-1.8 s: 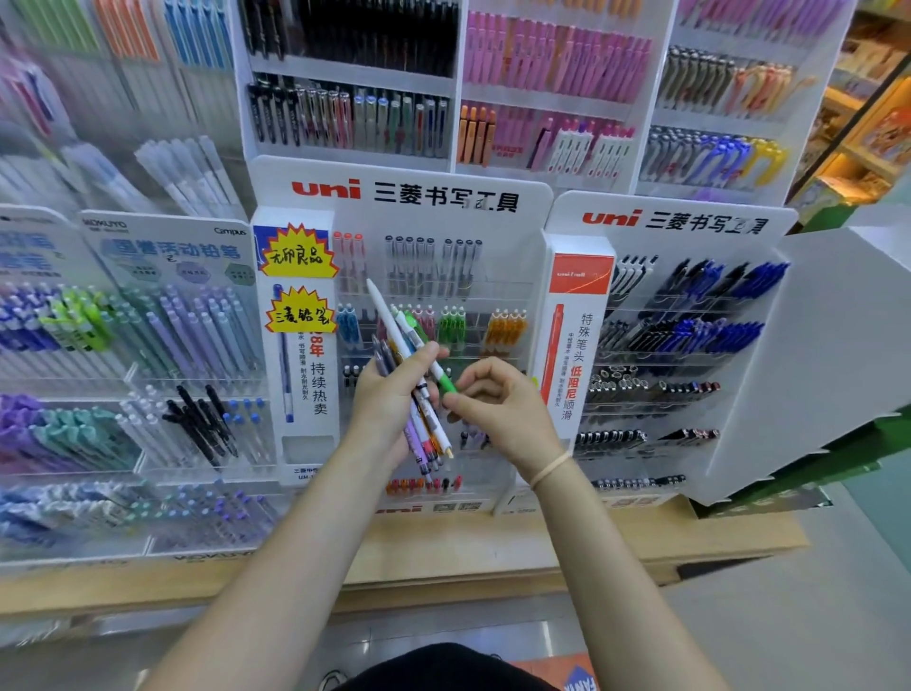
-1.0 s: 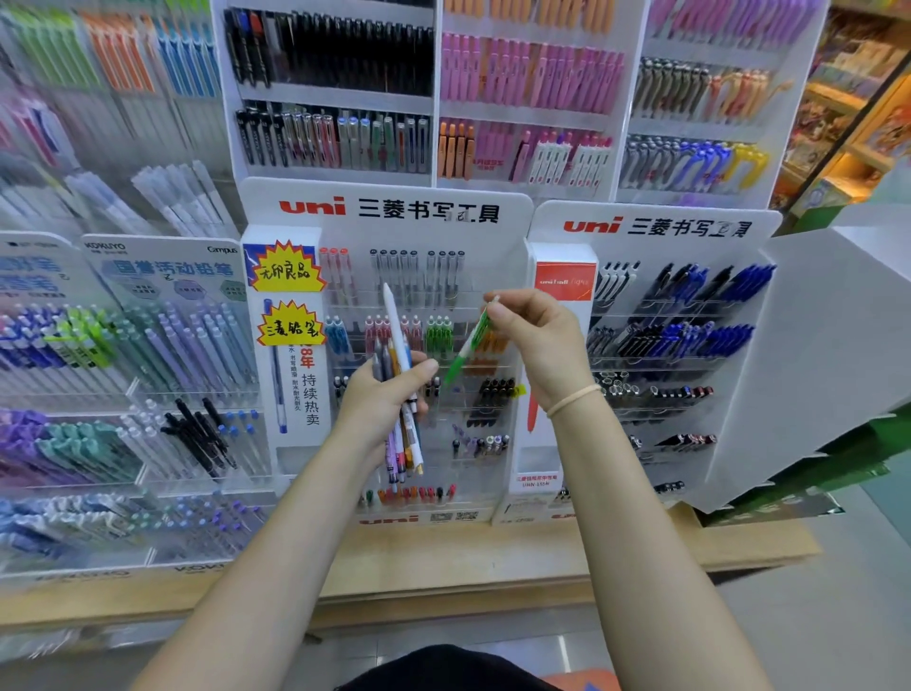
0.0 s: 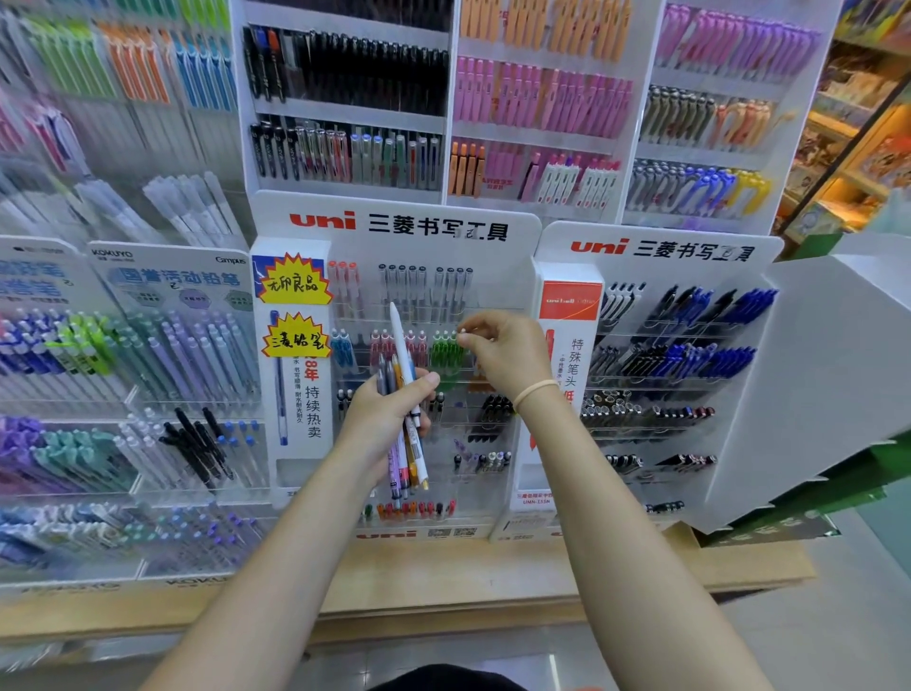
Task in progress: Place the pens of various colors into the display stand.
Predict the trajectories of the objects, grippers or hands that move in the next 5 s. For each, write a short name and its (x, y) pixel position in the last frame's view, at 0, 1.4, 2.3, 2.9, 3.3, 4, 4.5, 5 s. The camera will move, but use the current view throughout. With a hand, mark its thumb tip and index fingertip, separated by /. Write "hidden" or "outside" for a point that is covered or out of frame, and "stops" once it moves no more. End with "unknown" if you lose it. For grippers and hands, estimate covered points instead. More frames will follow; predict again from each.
bunch of assorted pens: (401, 425) (395, 457) (410, 464) (398, 476) (413, 474) (385, 451) (362, 446) (329, 433)
white pen: (403, 356) (435, 431) (475, 371) (446, 410) hidden hidden hidden hidden
blue and white pen: hidden (414, 425) (423, 452) (412, 460) (435, 460) (437, 382) (397, 410) (383, 339)
orange and white pen: (414, 435) (404, 455) (417, 459) (406, 472) (427, 478) (392, 441) (370, 440) (340, 429)
left hand: (434, 374)/(429, 376) (433, 405)/(431, 414) (443, 410)/(440, 409) (435, 428)/(432, 436) (467, 452)/(454, 441) (407, 388)/(409, 393) (388, 385)/(399, 389) (360, 370)/(360, 373)
right hand: (460, 332)/(458, 328) (457, 393)/(448, 389) (492, 351)/(490, 343) (450, 396)/(451, 388) (435, 407)/(441, 418) (485, 379)/(486, 387) (427, 372)/(415, 367) (408, 305)/(403, 296)

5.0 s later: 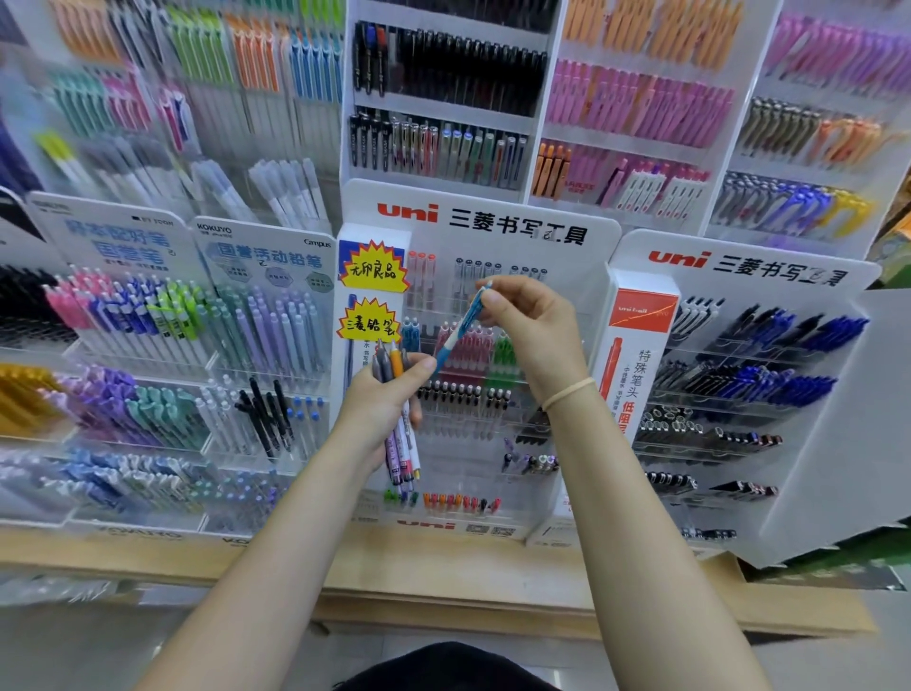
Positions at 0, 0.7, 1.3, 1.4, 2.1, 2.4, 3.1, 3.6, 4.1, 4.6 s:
bunch of assorted pens: (396, 416) (382, 402) (370, 406) (367, 408) (370, 447) (374, 464) (449, 423) (503, 434) (491, 408) (487, 421)
blue and white pen: (458, 331) (437, 308) (422, 335) (422, 336) hidden hidden hidden hidden hidden hidden
orange and white pen: (406, 413) (390, 397) (379, 401) (377, 403) (393, 444) (437, 415) (486, 375) (554, 398) (593, 308) (541, 352)
left hand: (430, 358)/(429, 362) (416, 347)/(415, 354) (405, 353)/(406, 360) (405, 357)/(404, 368) (427, 417)/(424, 427) (428, 414)/(425, 433) (478, 368)/(476, 368) (547, 395)/(550, 391) (530, 363)/(524, 361) (526, 373)/(523, 375)
right hand: (486, 299)/(481, 290) (448, 283)/(444, 271) (422, 321)/(423, 317) (422, 321)/(423, 316) (405, 382)/(412, 388) (480, 371)/(476, 376) (507, 430)/(517, 419) (578, 356)/(566, 349) (621, 284)/(620, 279) (541, 332)/(539, 329)

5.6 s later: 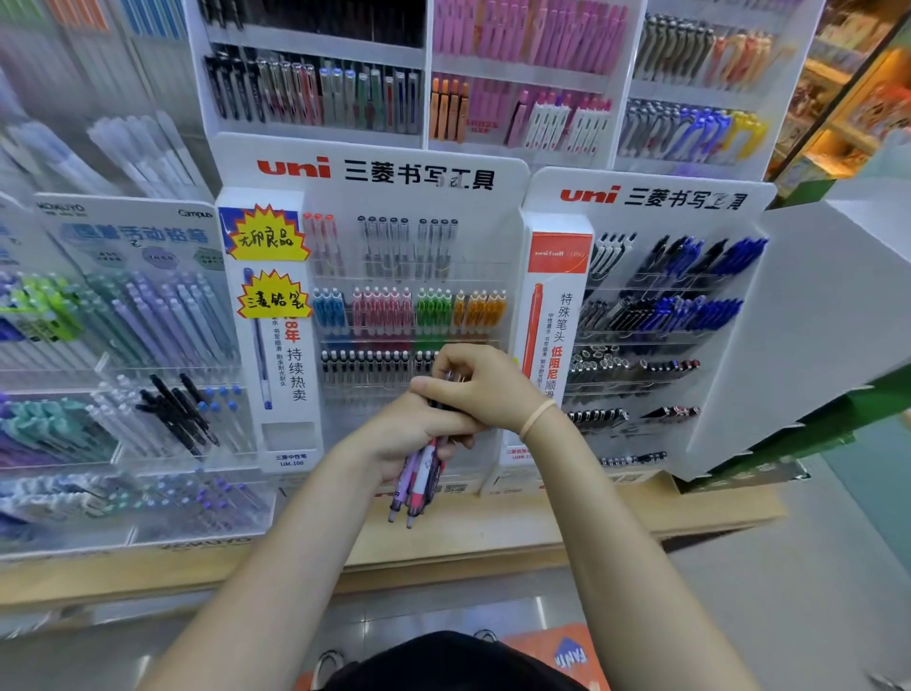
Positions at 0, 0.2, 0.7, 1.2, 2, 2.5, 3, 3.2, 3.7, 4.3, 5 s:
bunch of assorted pens: (427, 447) (426, 455) (439, 413) (419, 349) (302, 456) (293, 471) (267, 485) (263, 498) (257, 498) (253, 495) (272, 497)
lilac pen with black grip: hidden hidden hidden hidden (332, 439) (373, 403) (328, 416) (326, 420) (321, 419) (323, 429) hidden
pink pen with black grip: hidden hidden hidden hidden hidden hidden hidden hidden hidden (271, 465) (321, 436)
left hand: (475, 430)/(480, 420) (477, 440)/(480, 418) (460, 446)/(446, 443) (405, 353)/(395, 351) (350, 422)/(361, 442) (336, 426)/(333, 439) (293, 437)/(312, 449) (292, 454)/(299, 460) (286, 457)/(300, 451) (278, 449)/(292, 451) (301, 442)/(313, 449)
right hand: (413, 379)/(439, 388) (423, 385)/(434, 400) (446, 359)/(457, 381) (465, 323)/(464, 348) (357, 374)/(349, 391) (408, 379)/(395, 374) (341, 407)/(336, 396) (334, 410)/(330, 402) (330, 408)/(328, 404) (324, 426)/(322, 423) (356, 392)/(345, 392)

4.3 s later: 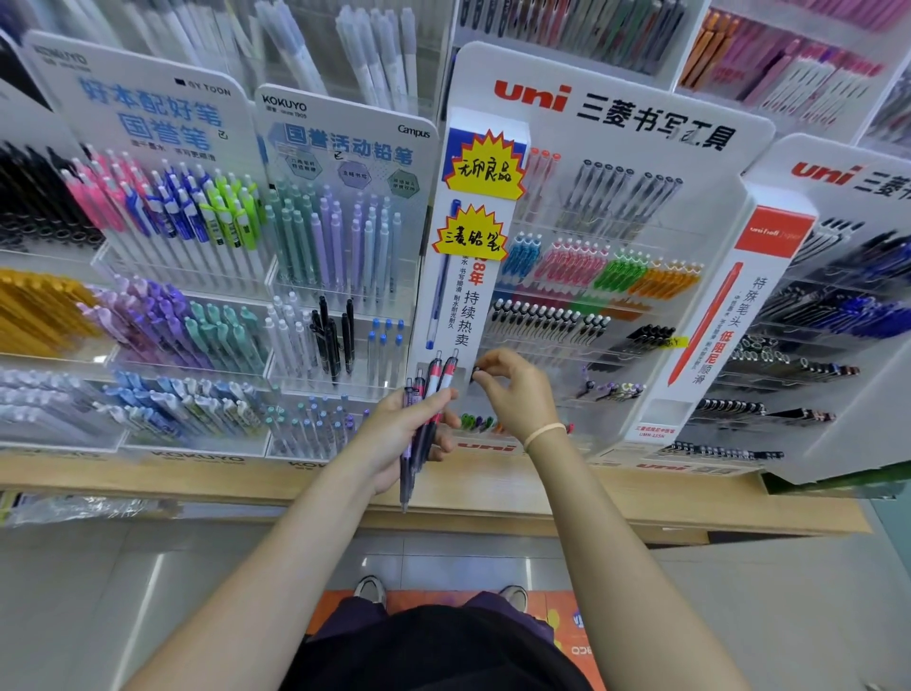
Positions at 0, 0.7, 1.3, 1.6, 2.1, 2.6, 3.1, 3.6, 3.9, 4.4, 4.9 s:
bunch of assorted pens: (420, 432) (436, 436) (436, 433) (435, 434) (432, 438) (434, 450) (442, 436) (449, 430) (449, 423) (464, 410) hidden
pink pen with black grip: (438, 406) (494, 385) (491, 362) (483, 375) (480, 378) hidden hidden hidden hidden hidden hidden
red-pink pen with black grip: hidden hidden (451, 398) (450, 403) (449, 403) (469, 403) (530, 349) (492, 375) hidden hidden hidden
pink pen with black grip: hidden hidden hidden hidden hidden hidden hidden (455, 412) (462, 404) (486, 394) (521, 361)
purple pen with black grip: hidden hidden hidden hidden hidden hidden (441, 438) (445, 438) (442, 429) (462, 410) (470, 411)
left hand: (451, 392)/(454, 395) (473, 388)/(473, 396) (462, 385)/(463, 393) (465, 389)/(459, 394) (462, 398)/(460, 400) (476, 403)/(477, 395) (477, 371)/(489, 382) (471, 407)/(485, 400) (480, 390)/(492, 390) (494, 390)/(503, 382) (486, 383)/(492, 397)
right hand: (473, 375)/(472, 371) (536, 347)/(523, 345) (516, 340)/(505, 331) (498, 363)/(488, 356) (493, 374)/(486, 368) (512, 362)/(497, 365) (571, 330)/(566, 318) (504, 369)/(495, 363) (493, 376)/(487, 369) (513, 359)/(497, 358) (543, 346)/(540, 337)

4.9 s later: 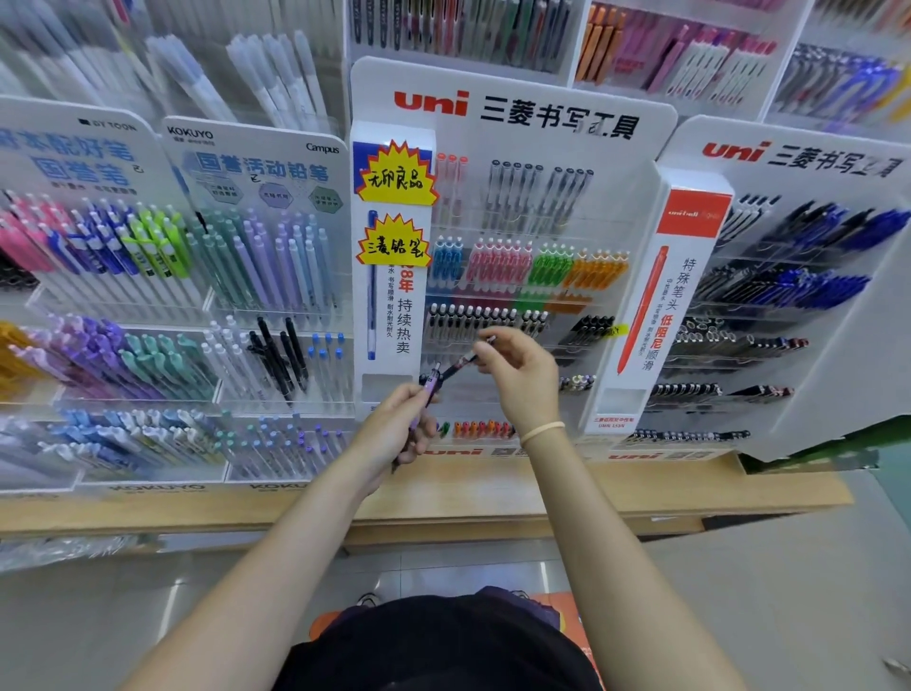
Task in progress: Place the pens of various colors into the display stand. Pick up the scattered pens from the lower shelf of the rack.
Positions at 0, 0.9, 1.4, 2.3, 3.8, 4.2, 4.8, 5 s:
pink pen with black grip: (461, 363) (435, 385) hidden hidden hidden hidden hidden hidden
purple pen with black grip: (416, 417) (401, 414) (437, 395) (455, 381) hidden hidden hidden hidden
bunch of yellow, white, green, pink and black pens: hidden hidden hidden hidden (582, 506) (582, 506) (582, 506) (560, 494)
left hand: (429, 388)/(438, 401) (409, 391)/(423, 397) (434, 394)/(451, 388) (429, 405)/(404, 345) (619, 591)/(604, 548) (569, 540)/(560, 513) (565, 487)/(562, 462) (532, 504)/(537, 456)
right hand: (482, 346)/(478, 338) (439, 380)/(444, 372) (466, 358)/(455, 356) (462, 368)/(457, 366) (681, 589)/(673, 574) (597, 548)/(610, 536) (562, 500)/(592, 479) (571, 493)/(600, 474)

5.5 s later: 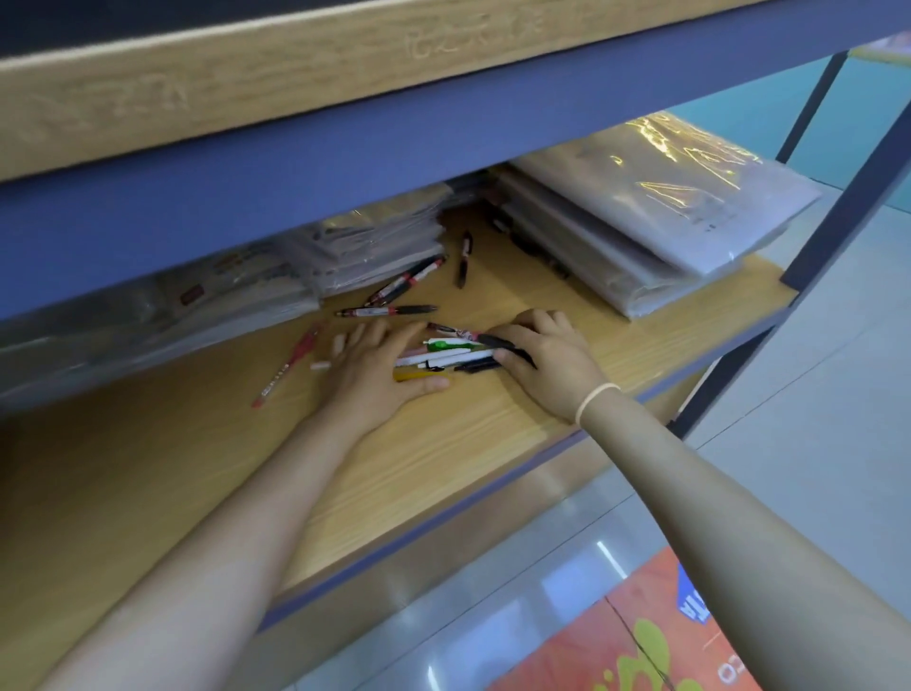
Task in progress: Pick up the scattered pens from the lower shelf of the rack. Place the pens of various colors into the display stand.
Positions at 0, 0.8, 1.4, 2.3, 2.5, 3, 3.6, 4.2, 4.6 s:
bunch of yellow, white, green, pink and black pens: (448, 356) (432, 360) (463, 359) (465, 358) (463, 362) (520, 364) (749, 289) hidden hidden
left hand: (448, 376)/(420, 316) (445, 377)/(408, 306) (483, 382)/(452, 347) (473, 374)/(457, 363) (484, 371)/(478, 365) (549, 370)/(544, 362) (802, 342)/(773, 335) unknown
right hand: (495, 347)/(490, 326) (477, 354)/(464, 333) (482, 385)/(497, 324) (493, 362)/(520, 348) (520, 331)/(533, 338) (540, 322)/(559, 317) (746, 206)/(717, 198) unknown

